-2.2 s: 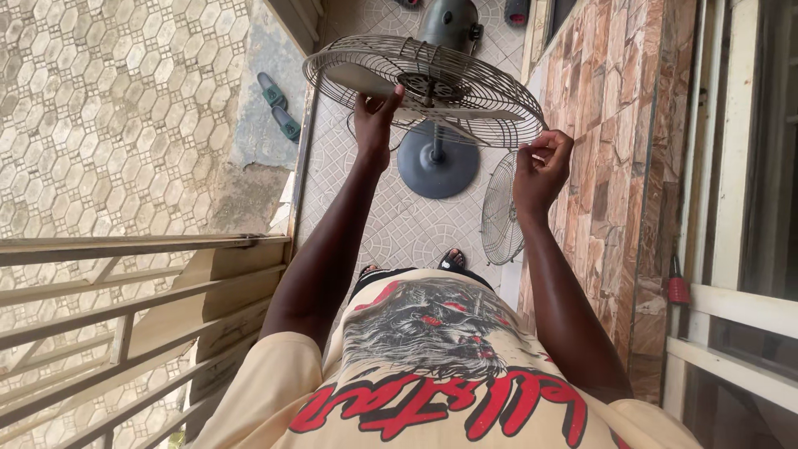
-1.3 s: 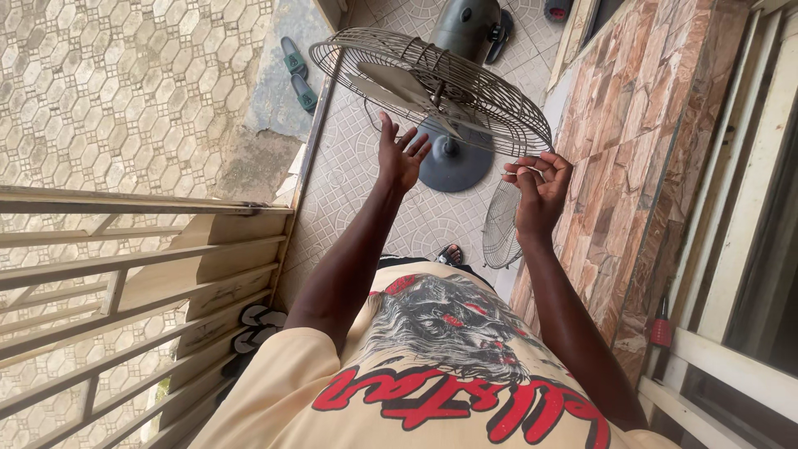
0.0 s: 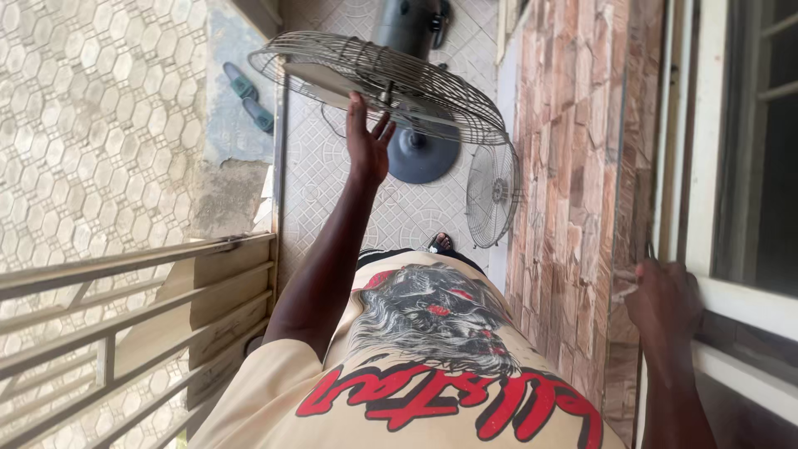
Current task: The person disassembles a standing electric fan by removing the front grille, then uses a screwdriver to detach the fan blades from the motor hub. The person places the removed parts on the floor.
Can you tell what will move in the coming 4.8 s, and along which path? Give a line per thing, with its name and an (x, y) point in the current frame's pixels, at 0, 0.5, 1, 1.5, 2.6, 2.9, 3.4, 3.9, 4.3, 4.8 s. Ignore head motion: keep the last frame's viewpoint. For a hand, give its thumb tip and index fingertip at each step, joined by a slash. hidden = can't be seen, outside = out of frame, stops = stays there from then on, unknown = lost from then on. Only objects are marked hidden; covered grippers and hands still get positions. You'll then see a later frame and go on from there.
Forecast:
red-handled screwdriver: (652, 264) (404, 123) (414, 105) (414, 100) (402, 98) (396, 97) (398, 98) (401, 98) (395, 94) (395, 80)
grey four-blade fan propeller: (384, 102) (384, 97) (401, 109) (402, 106) (400, 105) (399, 105) (394, 105) (395, 106) (395, 110) (401, 105)
left hand: (352, 104)/(356, 97) (373, 102)/(339, 96) (368, 107)/(372, 107) (366, 109)/(371, 110) (361, 105)/(375, 107) (359, 103)/(374, 109) (361, 103)/(368, 98) (362, 103)/(373, 109) (366, 107)/(369, 96) (366, 112)/(375, 105)
right hand: (638, 282)/(639, 267) (426, 140)/(411, 119) (425, 114)/(426, 96) (425, 113)/(426, 98) (416, 112)/(413, 97) (399, 116)/(413, 104) (405, 96)/(415, 107) (407, 97)/(414, 105) (412, 105)/(408, 105) (411, 96)/(412, 76)

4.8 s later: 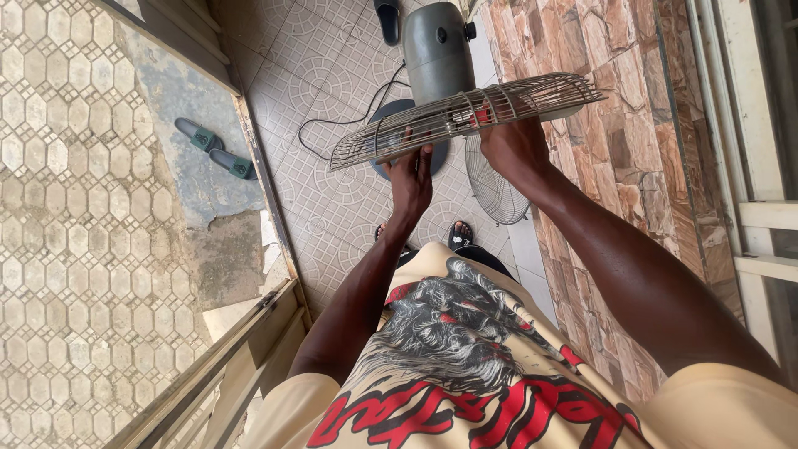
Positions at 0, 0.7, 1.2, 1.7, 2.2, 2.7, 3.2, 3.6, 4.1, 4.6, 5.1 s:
left hand: (428, 148)/(429, 136) (447, 148)/(445, 141) (442, 145)/(441, 135) (443, 147)/(442, 139) (444, 146)/(444, 139) (442, 146)/(441, 139) (442, 147)/(440, 136) (441, 145)/(440, 137) (439, 143)/(438, 135) (444, 144)/(439, 136) (447, 141)/(435, 136)

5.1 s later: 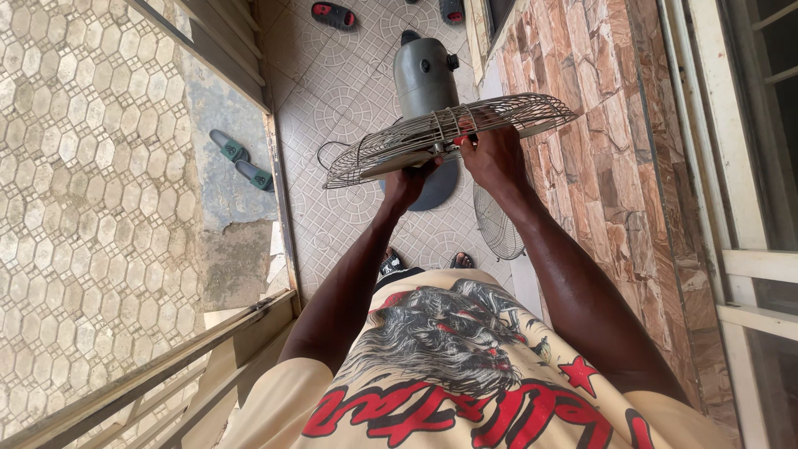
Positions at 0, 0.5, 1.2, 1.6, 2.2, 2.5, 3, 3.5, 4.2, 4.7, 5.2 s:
red-handled screwdriver: (464, 142) (462, 146) (461, 143) (456, 142) (455, 145) (472, 157) hidden hidden hidden (506, 134) (502, 174)
grey four-blade fan propeller: (440, 150) (437, 153) (438, 153) (436, 151) (437, 151) (434, 152) (430, 154) (428, 159) (437, 187) (438, 189) (457, 176)
grey standing fan with rear wire grille: (435, 127) (432, 131) (433, 131) (431, 128) (431, 130) (428, 129) (424, 130) (427, 135) (431, 135) (447, 133) (460, 109)
left hand: (440, 162)/(430, 157) (442, 163)/(430, 154) (443, 163)/(430, 157) (440, 161)/(429, 155) (442, 159)/(431, 155) (441, 160)/(430, 157) (433, 165)/(416, 162) (433, 168)/(420, 164) (440, 195)/(432, 187) (443, 195)/(429, 167) (461, 195)/(445, 175)
right hand: (462, 139)/(465, 124) (458, 137)/(465, 131) (458, 136)/(462, 129) (464, 149)/(463, 143) (463, 149)/(455, 136) (483, 156)/(477, 150) (426, 142)/(417, 118) (428, 141)/(421, 120) (425, 134)/(420, 118) (478, 149)/(471, 120) (503, 186)/(501, 168)

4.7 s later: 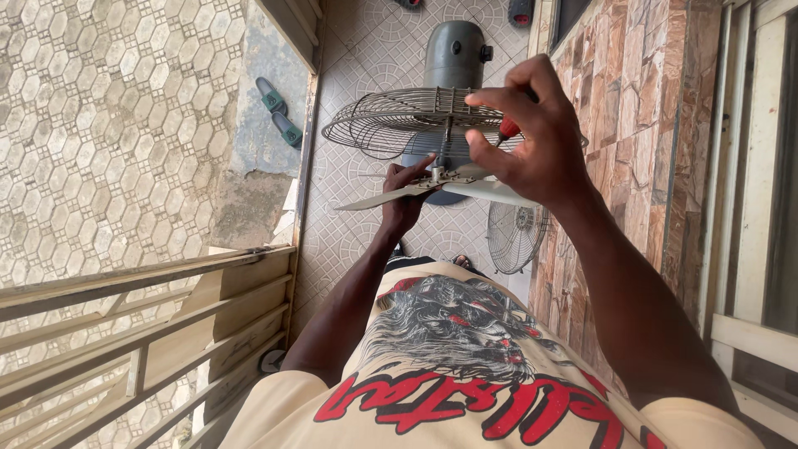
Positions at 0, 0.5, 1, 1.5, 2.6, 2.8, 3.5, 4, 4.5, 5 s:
red-handled screwdriver: (507, 130) (499, 174) (503, 191) (503, 189) (502, 180) stops
grey four-blade fan propeller: (438, 180) (458, 170) (464, 170) stops
grey standing fan with rear wire grille: (450, 115) (462, 96) stops
left hand: (441, 187)/(433, 156) (457, 189)/(446, 166) (461, 189)/(452, 165) (464, 188)/(453, 165) (472, 192)/(463, 157) (469, 191)/(462, 157) stops
right hand: (478, 139)/(477, 109) (497, 185)/(499, 167) (500, 199)/(503, 185) (499, 197)/(503, 179) (498, 194)/(506, 168) (505, 191)/(507, 163) (511, 187)/(512, 164) stops

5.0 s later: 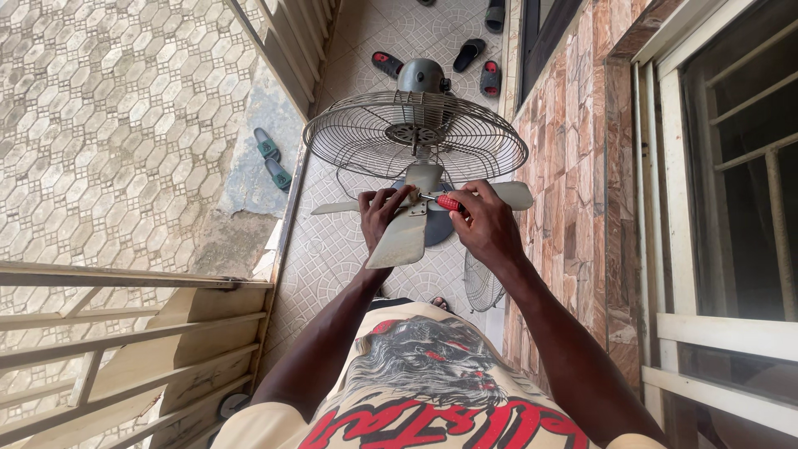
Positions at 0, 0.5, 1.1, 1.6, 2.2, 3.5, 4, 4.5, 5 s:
red-handled screwdriver: (444, 202) (444, 201) (444, 198) (443, 198) (518, 211) hidden hidden hidden (517, 225)
grey four-blade fan propeller: (416, 200) (418, 200) (417, 198) (416, 199) (411, 206) (737, 157) (738, 162) (736, 157) (621, 195)
left hand: (419, 214)/(409, 183) (421, 213)/(410, 183) (416, 211)/(408, 181) (419, 211)/(410, 181) (408, 212)/(403, 194) (403, 215)/(404, 213) (374, 210)/(376, 209) (399, 201)/(399, 198) (362, 189)/(361, 184)
right hand: (453, 213)/(452, 194) (450, 214)/(453, 193) (448, 209)/(452, 190) (446, 210)/(451, 187) (529, 215)/(523, 199) (711, 208)/(719, 227) (708, 209)/(713, 215) (700, 216)/(717, 213) (524, 226)/(529, 222)

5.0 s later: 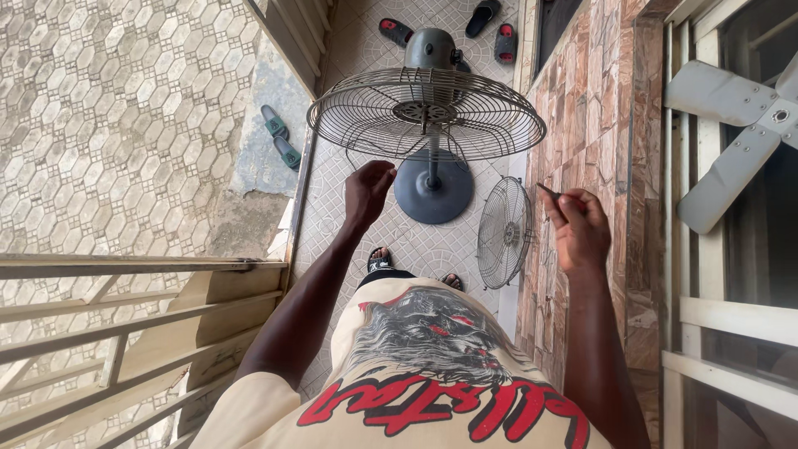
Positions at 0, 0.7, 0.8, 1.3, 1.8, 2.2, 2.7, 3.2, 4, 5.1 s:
red-handled screwdriver: (556, 198) (441, 130) (439, 132) (443, 138) (440, 134) (439, 138) (430, 120) (436, 118) (432, 122) (428, 108)
grey standing fan with rear wire grille: (425, 111) (434, 101) (435, 102) (427, 104) (428, 101) (428, 93) (428, 101) stops
left hand: (394, 169)/(392, 165) (389, 88)/(398, 51) (391, 85)/(402, 53) (378, 83)/(388, 58) (322, 107)/(322, 95) (322, 105)/(319, 93) (360, 94)/(359, 43) (369, 83)/(397, 52) (360, 82)/(392, 47) (345, 85)/(386, 52)
right hand: (564, 199)/(569, 195) (440, 132)/(442, 126) (440, 131)/(444, 128) (436, 135)/(445, 129) (433, 135)/(440, 127) (429, 141)/(440, 132) (424, 120)/(431, 110) (437, 117)/(434, 110) (423, 123)/(436, 110) (418, 112)/(431, 110)

